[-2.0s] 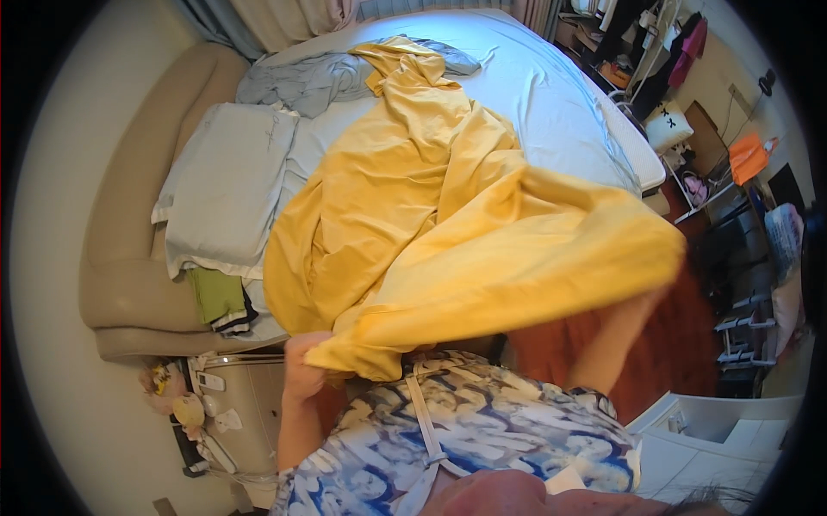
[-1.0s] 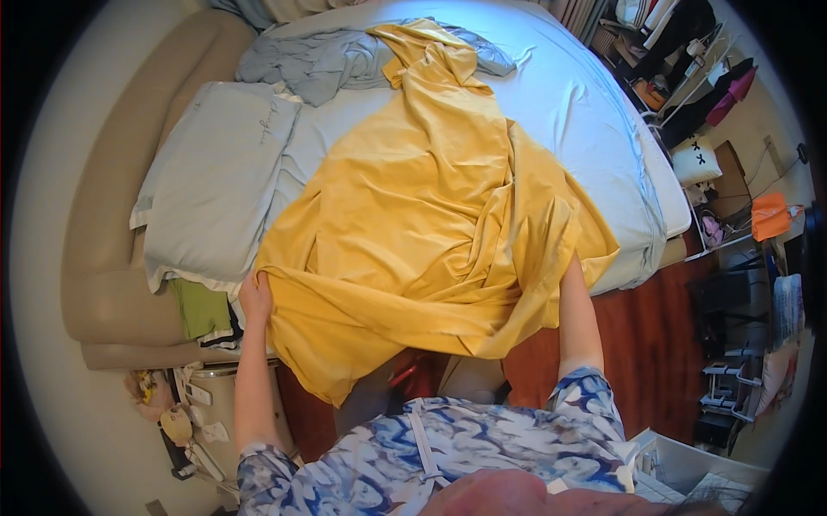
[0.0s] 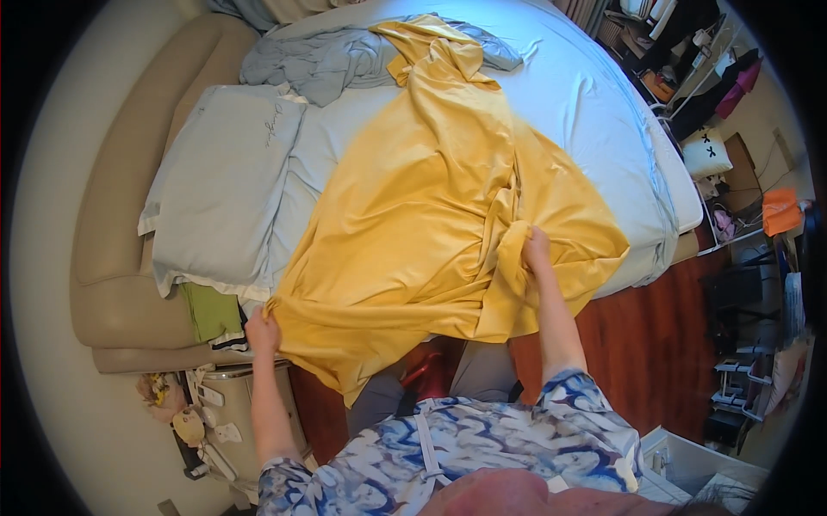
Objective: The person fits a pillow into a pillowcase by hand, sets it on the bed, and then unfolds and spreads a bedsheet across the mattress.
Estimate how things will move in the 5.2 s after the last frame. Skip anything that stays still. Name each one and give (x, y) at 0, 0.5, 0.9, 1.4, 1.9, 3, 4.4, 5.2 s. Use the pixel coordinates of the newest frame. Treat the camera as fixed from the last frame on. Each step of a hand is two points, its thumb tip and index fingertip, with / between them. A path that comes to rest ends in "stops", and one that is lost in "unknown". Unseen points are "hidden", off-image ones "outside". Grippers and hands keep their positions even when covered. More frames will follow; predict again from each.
yellow bedsheet: (433, 219) (443, 290) (406, 376) (419, 302) (439, 247) (432, 300) (384, 339) (399, 247)
left hand: (270, 311)/(265, 310) (200, 354)/(196, 349) (143, 449)/(132, 441) (304, 378)/(294, 361) (319, 222)/(321, 212) (200, 306)/(202, 301) (411, 445)/(404, 391) (382, 410)/(381, 416)
right hand: (522, 231)/(523, 231) (700, 320)/(698, 302) (663, 322)/(658, 308) (454, 374)/(442, 370) (554, 209)/(554, 206) (623, 246)/(617, 244) (361, 429)/(363, 416) (453, 133)/(471, 133)

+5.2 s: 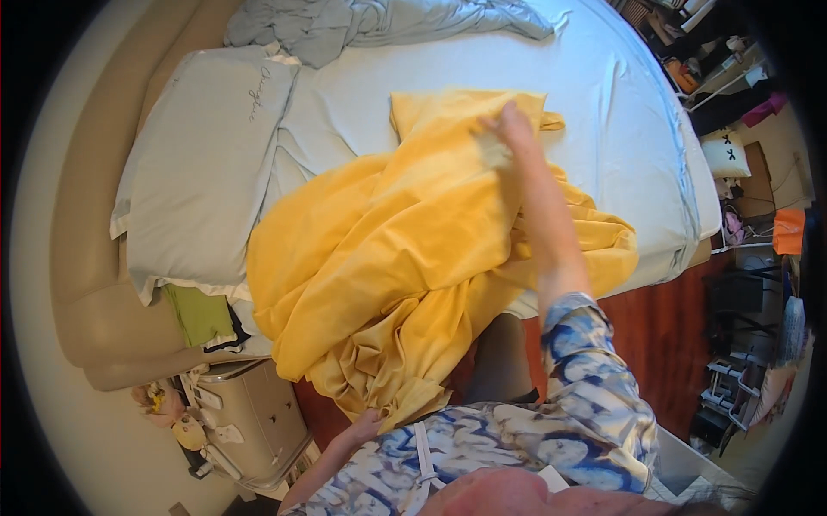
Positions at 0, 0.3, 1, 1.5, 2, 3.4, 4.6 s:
yellow bedsheet: (413, 245) (418, 249) (495, 344) outside (373, 473) (440, 439) (413, 373)
left hand: (391, 417)/(389, 421) (391, 417)/(390, 423) (330, 458)/(330, 452) (297, 495)/(296, 484) (421, 501)/(425, 488) (359, 495)/(347, 483) (329, 407)/(326, 398)
right hand: (482, 111)/(502, 112) (457, 187)/(467, 182) (669, 189)/(705, 163) unknown

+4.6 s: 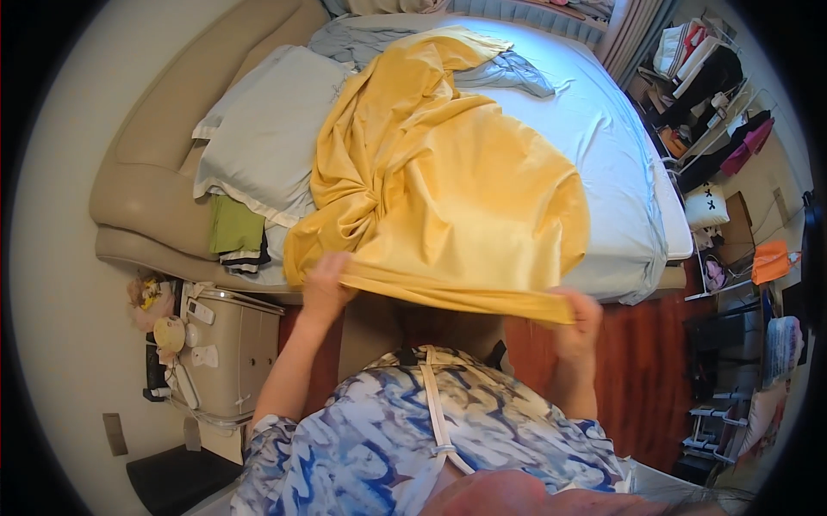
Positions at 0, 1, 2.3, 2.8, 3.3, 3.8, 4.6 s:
yellow bedsheet: (433, 193) (403, 235) (419, 194) (419, 213) (431, 209) (376, 221) (411, 201)
left hand: (343, 275)/(347, 258) (172, 306)/(167, 296) (414, 301)/(430, 289) (317, 233)/(326, 243) (348, 236)/(361, 235) (71, 288)/(66, 278) (347, 238)/(360, 250)
right hand: (551, 303)/(546, 298) (688, 324)/(686, 322) (433, 333)/(431, 322) (427, 404)/(451, 399) (414, 384)/(417, 373) (651, 269)/(652, 272) (405, 282)/(417, 279)

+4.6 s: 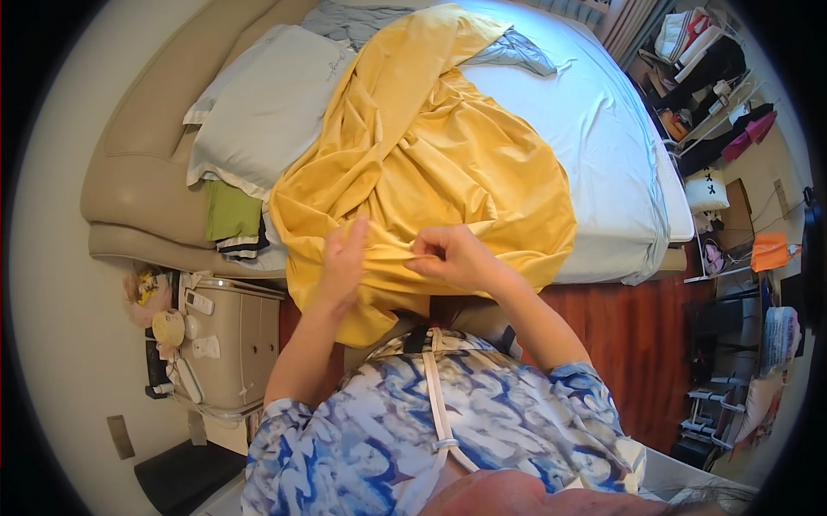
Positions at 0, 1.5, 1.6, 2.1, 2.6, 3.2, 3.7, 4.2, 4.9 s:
yellow bedsheet: (420, 181) (427, 164) (414, 158) (497, 96) (491, 115) outside (592, 34) (623, 97) (522, 127)
left hand: (354, 221)/(367, 233) (332, 249)/(318, 249) (313, 247)/(301, 253) (316, 213)/(312, 217) (418, 185)/(433, 185) unknown
right hand: (415, 264)/(428, 261) (532, 224)/(532, 226) (531, 253)/(531, 256) (635, 200)/(624, 202) (614, 234)/(613, 241) unknown

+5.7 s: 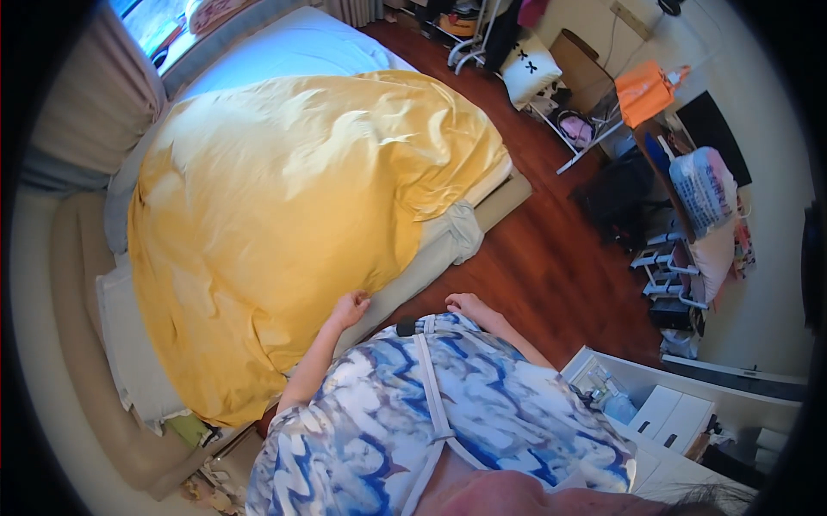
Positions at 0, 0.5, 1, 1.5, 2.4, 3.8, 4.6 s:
yellow bedsheet: (297, 213) (297, 213) (297, 213) (297, 213) (376, 108) (375, 17) outside
left hand: (369, 302)/(366, 294) (463, 247)/(453, 233) (479, 197)/(464, 177) (479, 191)/(460, 171) (531, 124)/(528, 131) (505, 37)/(503, 33) (456, 4)/(450, 4)
right hand: (448, 309)/(447, 304) (511, 261)/(506, 257) (555, 231)/(551, 230) (560, 187)/(553, 187) (500, 99)/(493, 94) (446, 49)/(441, 46) (450, 31)/(441, 32)

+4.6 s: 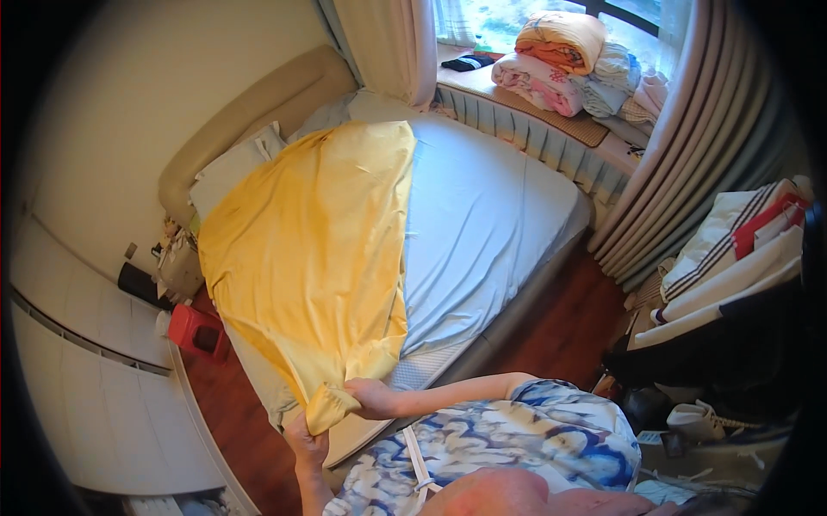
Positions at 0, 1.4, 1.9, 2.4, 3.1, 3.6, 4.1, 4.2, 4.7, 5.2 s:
yellow bedsheet: (317, 252) (298, 281) (324, 246) (325, 246) (326, 256) (326, 275) (334, 259) (344, 253) (378, 238) (381, 266)
left hand: (323, 418)/(323, 410) (254, 471)/(234, 483) (377, 388)/(370, 377) (333, 440)/(325, 428) (344, 354)/(310, 333) (414, 310)/(411, 297) (355, 375)/(348, 368) (342, 391)/(333, 380) (384, 333)/(381, 326) (434, 306)/(406, 294)
right hand: (348, 412)/(342, 401) (336, 376)/(338, 370) (388, 335)/(383, 330) (403, 262)/(401, 264) (423, 283)/(418, 282) (420, 300)/(410, 303) (420, 232)/(417, 223) (464, 220)/(465, 218) (568, 93)/(564, 91) (537, 146)/(531, 143)

